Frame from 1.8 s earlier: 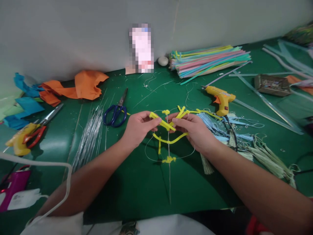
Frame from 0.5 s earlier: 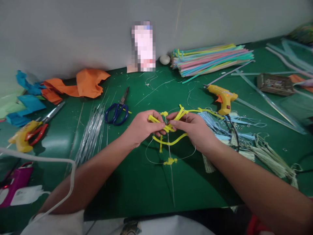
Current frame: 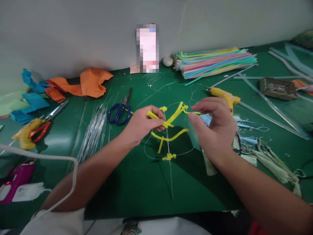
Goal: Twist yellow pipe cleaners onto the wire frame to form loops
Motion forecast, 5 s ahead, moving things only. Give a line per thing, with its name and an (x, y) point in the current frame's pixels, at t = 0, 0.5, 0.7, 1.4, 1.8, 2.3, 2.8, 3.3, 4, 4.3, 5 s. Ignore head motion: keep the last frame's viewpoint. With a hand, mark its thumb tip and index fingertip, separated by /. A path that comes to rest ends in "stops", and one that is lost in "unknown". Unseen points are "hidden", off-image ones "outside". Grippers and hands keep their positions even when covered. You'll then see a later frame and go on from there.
wire frame with yellow pipe cleaners: (168, 138) (168, 134) (168, 135) (167, 134) (167, 133) (167, 128) (167, 126) (166, 128) (168, 126) (172, 131) (178, 136)
left hand: (165, 122)/(162, 119) (165, 117)/(159, 114) (164, 116)/(159, 111) (165, 116)/(162, 112) (165, 115)/(161, 112) (160, 110)/(155, 108) (159, 109)/(154, 107) (161, 112)/(156, 110) (161, 109)/(158, 110) (165, 114)/(161, 115) (171, 119)/(167, 119)
right hand: (188, 114)/(191, 112) (176, 123)/(175, 124) (174, 123)/(173, 126) (170, 122)/(169, 125) (172, 124)/(169, 124) (178, 131)/(172, 121) (185, 137)/(176, 123) (181, 136)/(174, 108) (172, 142)/(168, 109) (201, 108)/(202, 97) (194, 93)/(181, 87)

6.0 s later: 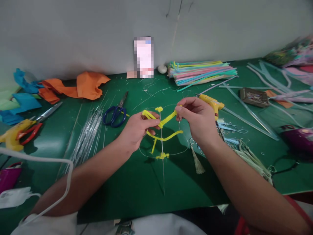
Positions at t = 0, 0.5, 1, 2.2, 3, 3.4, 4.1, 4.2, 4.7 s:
wire frame with yellow pipe cleaners: (162, 138) (161, 138) (162, 139) (161, 140) (161, 148) stops
left hand: (163, 121)/(158, 119) (161, 122)/(157, 109) (165, 119)/(161, 117) (157, 116)/(156, 115) (141, 118)/(141, 120) (161, 88)/(162, 89) (176, 62)/(174, 58) (176, 59)/(173, 54) (177, 56)/(173, 56)
right hand: (175, 108)/(180, 106) (168, 114)/(170, 113) (163, 123)/(165, 127) (166, 116)/(166, 121) (167, 125)/(165, 124) stops

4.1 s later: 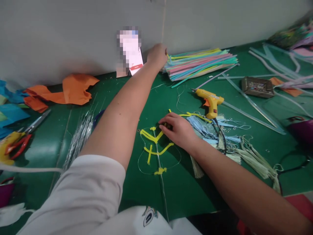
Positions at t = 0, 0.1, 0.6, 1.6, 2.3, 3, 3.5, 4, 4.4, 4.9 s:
long yellow pipe cleaner: hidden hidden hidden hidden (142, 55) (171, 119) (171, 110) (151, 120) (105, 112) (116, 113)
left hand: (168, 54)/(165, 49) (168, 51)/(164, 45) (169, 47)/(165, 47) unknown
right hand: (161, 126)/(159, 125) (161, 126)/(159, 125) (162, 126)/(159, 125) (161, 126)/(158, 125) (162, 125)/(159, 124) (172, 114)/(166, 116) (179, 105)/(167, 107) (164, 120)/(152, 120) (175, 127)/(166, 122) (170, 127)/(167, 127)

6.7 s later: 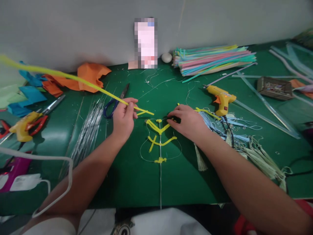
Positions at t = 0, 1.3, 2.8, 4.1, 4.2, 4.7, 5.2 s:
long yellow pipe cleaner: (98, 88) (115, 96) (117, 99) (109, 105) (109, 107) (116, 111) (118, 117)
left hand: (133, 101)/(137, 103) (146, 112)/(145, 110) (150, 117)/(151, 116) (162, 118)/(158, 115) (162, 119)/(158, 115) (160, 116)/(159, 115) (163, 125)/(162, 116)
right hand: (169, 119)/(168, 118) (170, 116)/(170, 116) (168, 113)/(169, 110) (166, 119)/(166, 119) (165, 121)/(165, 119) (170, 122)/(170, 124) (176, 120)/(175, 121)

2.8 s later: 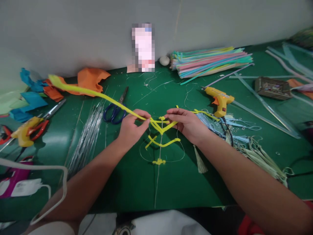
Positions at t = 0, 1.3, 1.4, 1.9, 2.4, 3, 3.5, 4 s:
long yellow pipe cleaner: (116, 103) (108, 109) (109, 111) (115, 115) (117, 121) (163, 120) (163, 123) (158, 125)
left hand: (149, 120)/(149, 118) (161, 121)/(157, 118) (161, 121)/(157, 118) (158, 118)/(158, 118) (162, 128)/(161, 119) (161, 126)/(160, 119) (156, 124)/(152, 123) (157, 127)/(154, 126)
right hand: (167, 116)/(168, 112) (165, 122)/(165, 122) (164, 124)/(164, 122) (168, 125)/(168, 126) (174, 122)/(174, 123) (202, 103)/(205, 105) (188, 106)/(191, 109) (171, 116)/(168, 115)

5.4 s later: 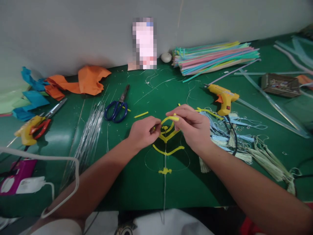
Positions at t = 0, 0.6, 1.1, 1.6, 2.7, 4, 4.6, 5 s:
wire frame with yellow pipe cleaners: (165, 152) (163, 150) (162, 149) (162, 149) (161, 145) (163, 152) stops
long yellow pipe cleaner: (162, 123) (167, 129) (167, 126) (164, 124) (161, 122) (159, 121) (161, 123) (158, 125)
left hand: (158, 126)/(161, 125) (147, 142)/(160, 133) (163, 124)/(162, 130) (167, 121)/(165, 122) (171, 122)/(168, 121) (159, 111)/(159, 110) (161, 121)/(164, 124) (160, 118)/(160, 120)
right hand: (172, 117)/(167, 117) (171, 117)/(168, 115) (168, 121)/(171, 121) (167, 122)/(168, 121) (171, 120)/(172, 122) (162, 138)/(162, 139) (161, 137)/(164, 140) (160, 139)/(158, 130)

